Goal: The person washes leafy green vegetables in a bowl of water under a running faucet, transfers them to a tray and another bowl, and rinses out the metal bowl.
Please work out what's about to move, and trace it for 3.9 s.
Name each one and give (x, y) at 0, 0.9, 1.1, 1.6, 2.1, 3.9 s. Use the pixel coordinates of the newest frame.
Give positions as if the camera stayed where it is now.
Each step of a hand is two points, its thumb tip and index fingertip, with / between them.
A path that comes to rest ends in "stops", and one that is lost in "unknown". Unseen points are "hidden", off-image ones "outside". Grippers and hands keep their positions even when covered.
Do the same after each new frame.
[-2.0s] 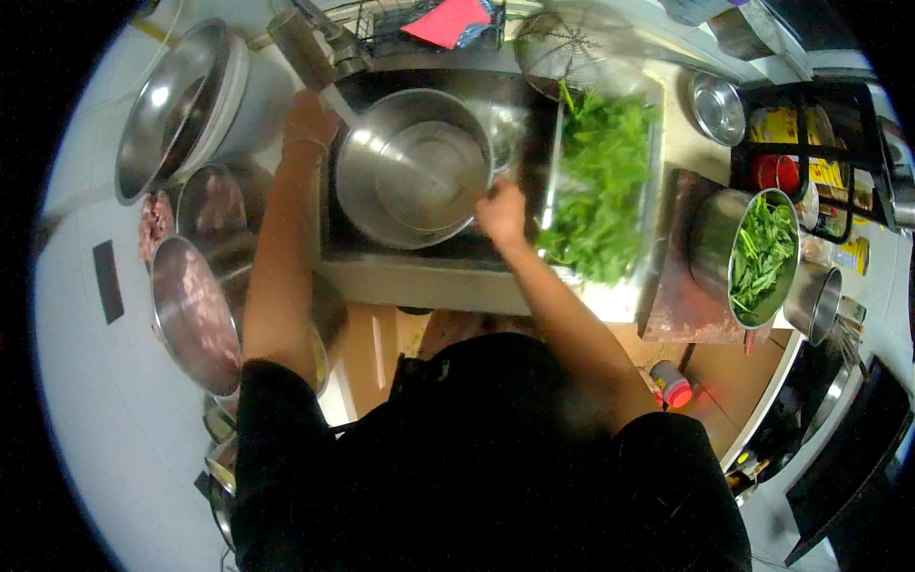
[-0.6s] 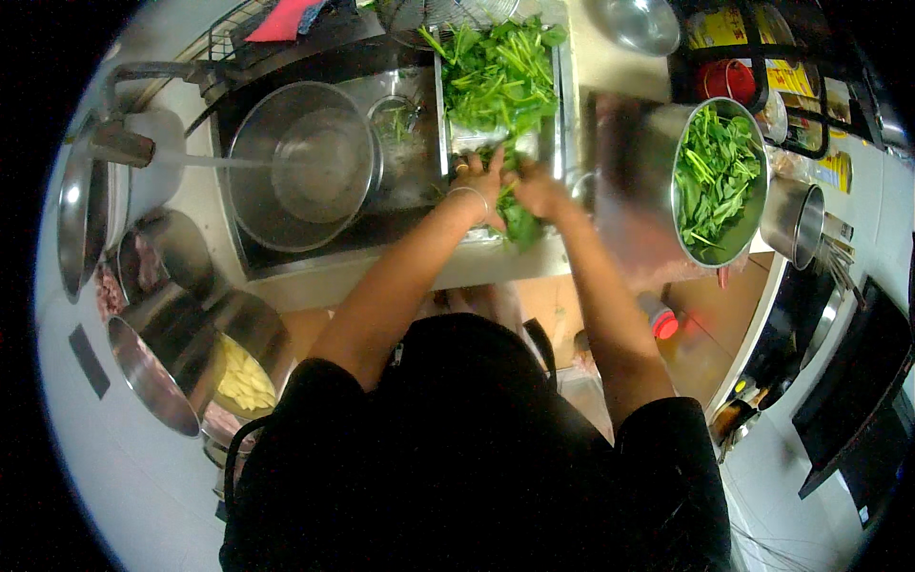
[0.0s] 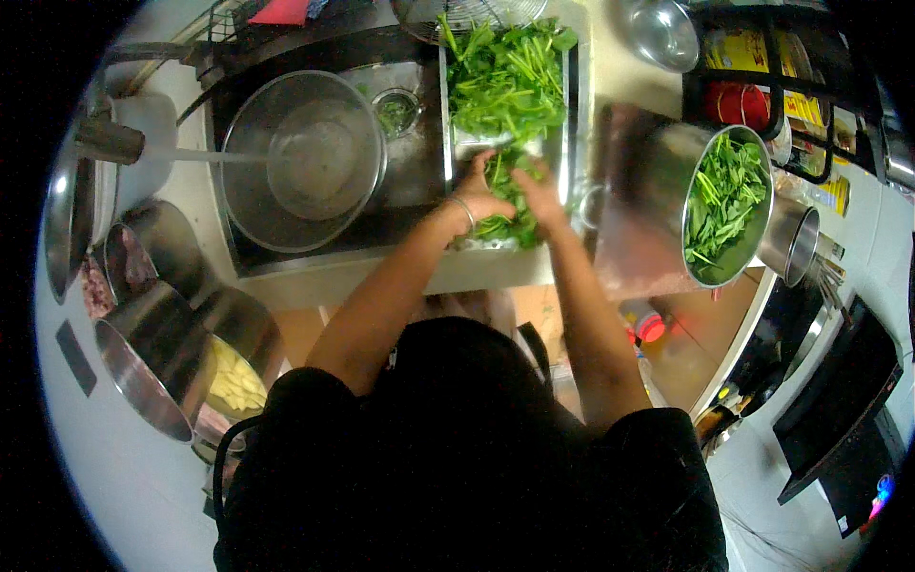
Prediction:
bunch of leafy greens: (510, 194) (295, 182) (307, 170) (307, 170) (319, 158) (310, 151)
left hand: (509, 212)/(492, 154) (277, 196)/(257, 150) (255, 153)/(244, 131) (275, 116)/(276, 102) (316, 194)/(313, 163) (295, 194)/(295, 188)
right hand: (514, 171)/(528, 159) (270, 149)/(296, 109) (412, 161)/(410, 152) (517, 165)/(518, 159) (502, 206)/(488, 182) (557, 213)/(561, 198)

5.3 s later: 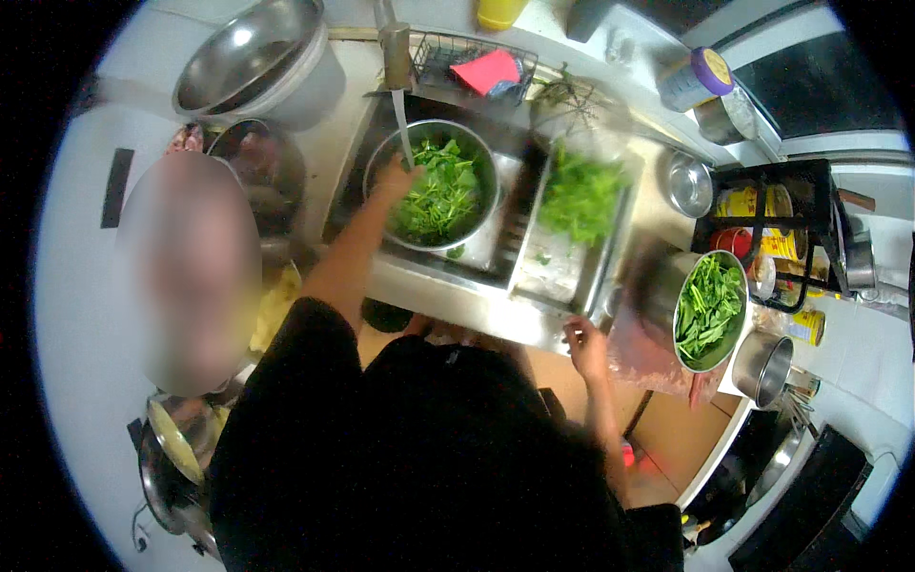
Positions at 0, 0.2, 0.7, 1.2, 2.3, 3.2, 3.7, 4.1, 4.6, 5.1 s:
small green leaf sprig: hidden hidden hidden hidden hidden (437, 167) (529, 81) (532, 139) (559, 63) (543, 80)
left hand: (420, 172)/(404, 155) (438, 192)/(430, 170) (428, 187)/(417, 170) (423, 172)/(420, 167) (381, 151)/(405, 164) (424, 170)/(429, 160) (410, 186)/(404, 173) (437, 191)/(423, 158) (423, 202)/(429, 164) (389, 177)/(387, 202)
right hand: (569, 328)/(570, 321) (555, 352)/(557, 347) (543, 333)/(543, 325) (547, 321)/(549, 315) (480, 114)/(483, 117) (445, 155)/(444, 156) (531, 92)/(531, 75) (540, 143)/(541, 132) (547, 77)/(552, 70) (440, 188)/(464, 173)

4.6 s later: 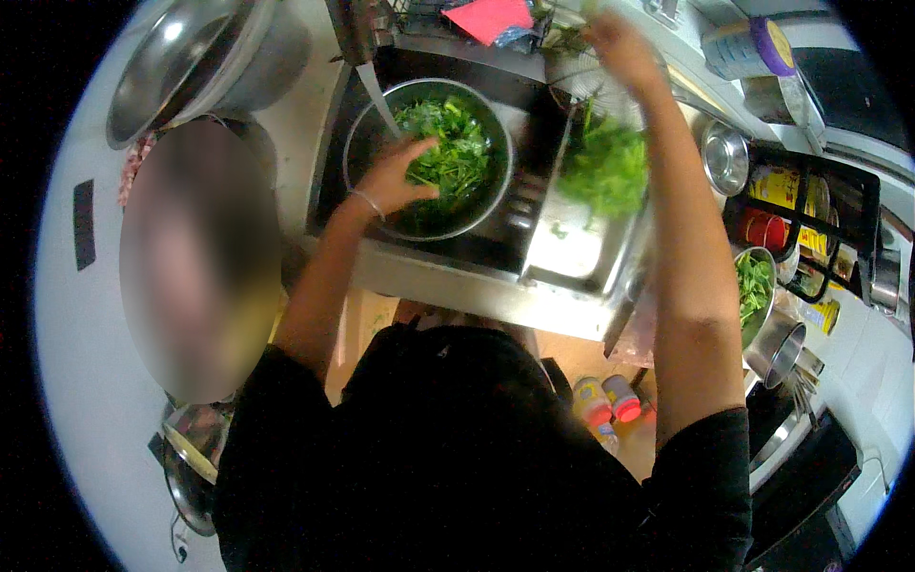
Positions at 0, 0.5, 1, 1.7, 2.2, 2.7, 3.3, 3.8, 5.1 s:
bunch of leafy greens: (440, 157) (430, 155) (420, 166) (428, 161) (446, 160) (422, 170) (425, 154) (429, 166) (436, 153)
small green leaf sprig: (590, 11) (574, 31) stops
left hand: (426, 180)/(429, 134) (383, 144)/(383, 170) (384, 154)/(383, 144) (396, 143)/(389, 145) (387, 160)/(378, 146) (380, 150)/(398, 152) (379, 152)/(383, 155) (371, 161)/(390, 168) (420, 169)/(396, 139)
right hand: (577, 28)/(582, 19) (444, 155)/(472, 135) (459, 185)/(470, 156) (437, 164)/(448, 129) (408, 174)/(402, 156) (404, 170)/(419, 146) (415, 210)/(413, 173) (412, 156)/(426, 113) (459, 170)/(474, 134)

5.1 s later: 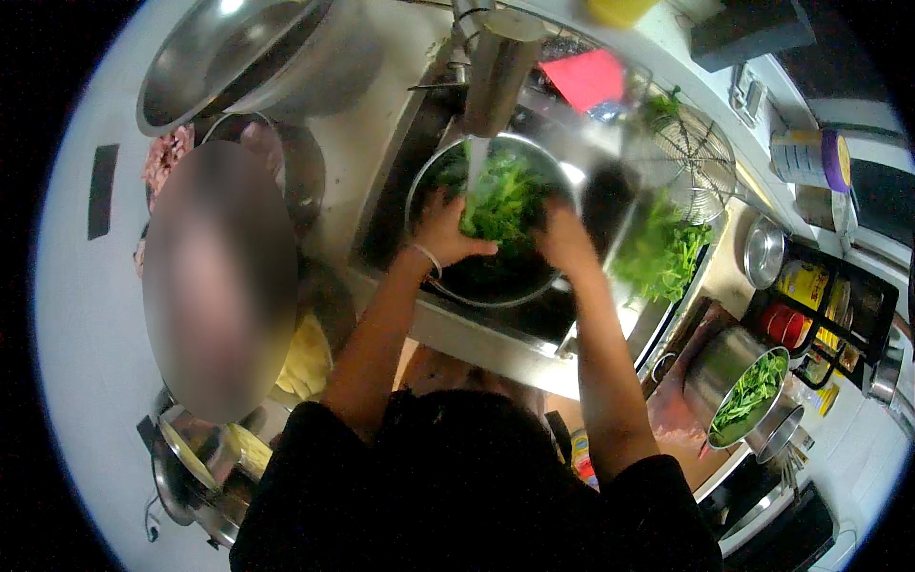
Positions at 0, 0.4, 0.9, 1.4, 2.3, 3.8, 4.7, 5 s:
bunch of leafy greens: (500, 207) (490, 225) (491, 215) (534, 215) (647, 322) (644, 357) stops
left hand: (485, 224)/(462, 184) (461, 172)/(462, 177) (453, 206)/(454, 217) (481, 203)/(487, 193) (606, 307)/(605, 290) (486, 173)/(485, 159) (531, 234)/(521, 236) (661, 330)/(651, 321)
right hand: (521, 230)/(541, 195) (472, 218)/(476, 193) (485, 227)/(516, 211) (491, 238)/(525, 222) (601, 333)/(624, 319) (522, 201)/(528, 178) (540, 241)/(527, 240) (657, 317)/(654, 306)

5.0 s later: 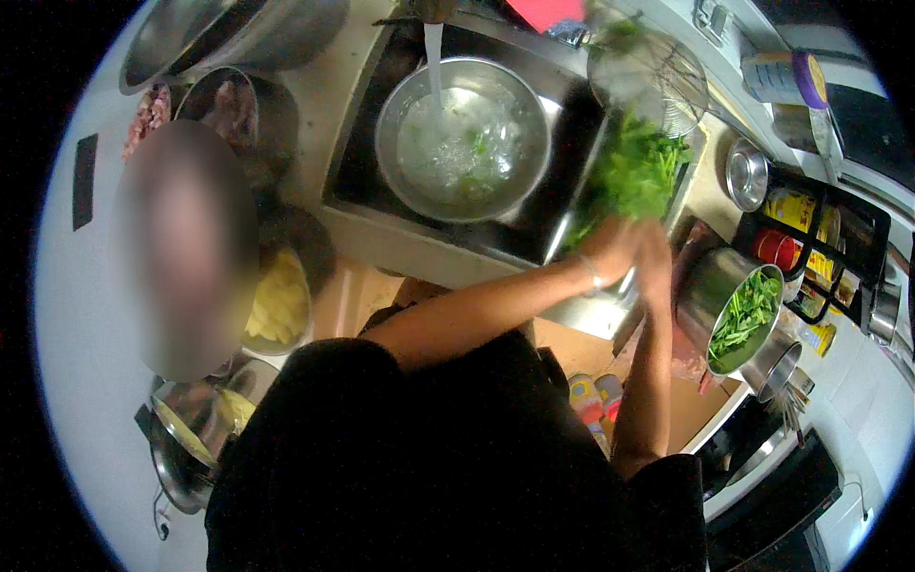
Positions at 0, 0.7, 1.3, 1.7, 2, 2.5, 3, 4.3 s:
left hand: (644, 239)/(634, 233) (475, 130)/(467, 125) (583, 182)/(593, 195) (631, 180)/(661, 214) (643, 257)/(637, 229) (435, 43)/(452, 53) (441, 54)/(450, 49) (397, 99)/(382, 92)
right hand: (640, 230)/(636, 221) (633, 238)/(641, 241) (618, 233)/(620, 227) (676, 260)/(672, 255) (680, 268)/(677, 263) (581, 187)/(578, 213) (432, 59)/(419, 69) (502, 191)/(511, 195)

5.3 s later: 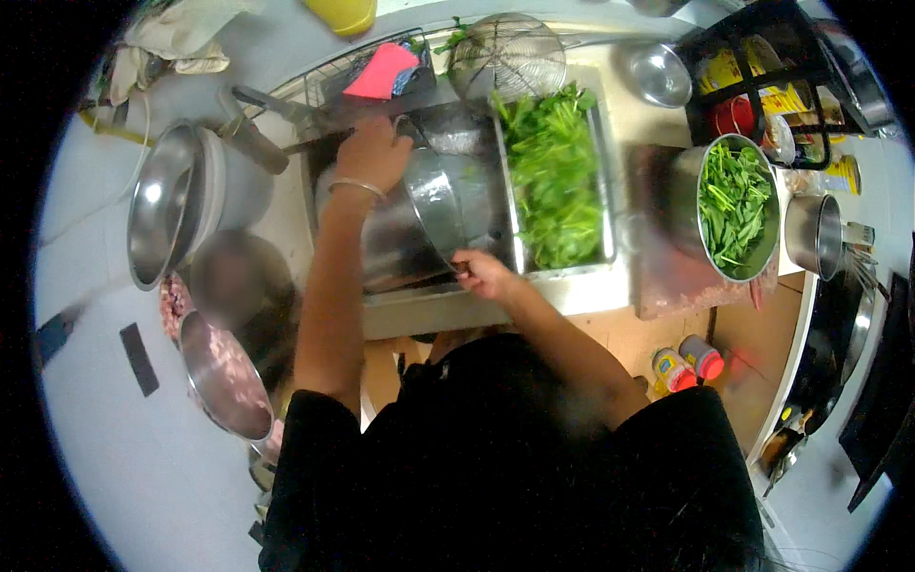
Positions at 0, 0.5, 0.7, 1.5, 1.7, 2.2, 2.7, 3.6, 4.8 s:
large steel pot: (405, 212) (412, 212) (399, 223) (812, 298) (809, 315) (751, 251) (724, 224) (713, 234) (713, 234)
steel pot of leafy greens: (726, 206) (726, 206) (726, 206) (724, 202) (722, 208) (475, 185) (397, 202) stops
left hand: (401, 138)/(384, 138) (378, 133)/(387, 127) (321, 163)/(311, 123) (686, 214)/(674, 212) (670, 215)/(668, 205) (427, 282)/(422, 268) (383, 258)/(374, 257) (385, 166)/(380, 158) (408, 220)/(402, 186)
right hand: (454, 258)/(456, 261) (446, 256)/(433, 259) (467, 247)/(466, 254) (808, 371)/(813, 366) (806, 383)/(810, 377) (789, 315)/(790, 313) (741, 288)/(744, 286) (660, 294)/(647, 307) (685, 294)/(663, 296)

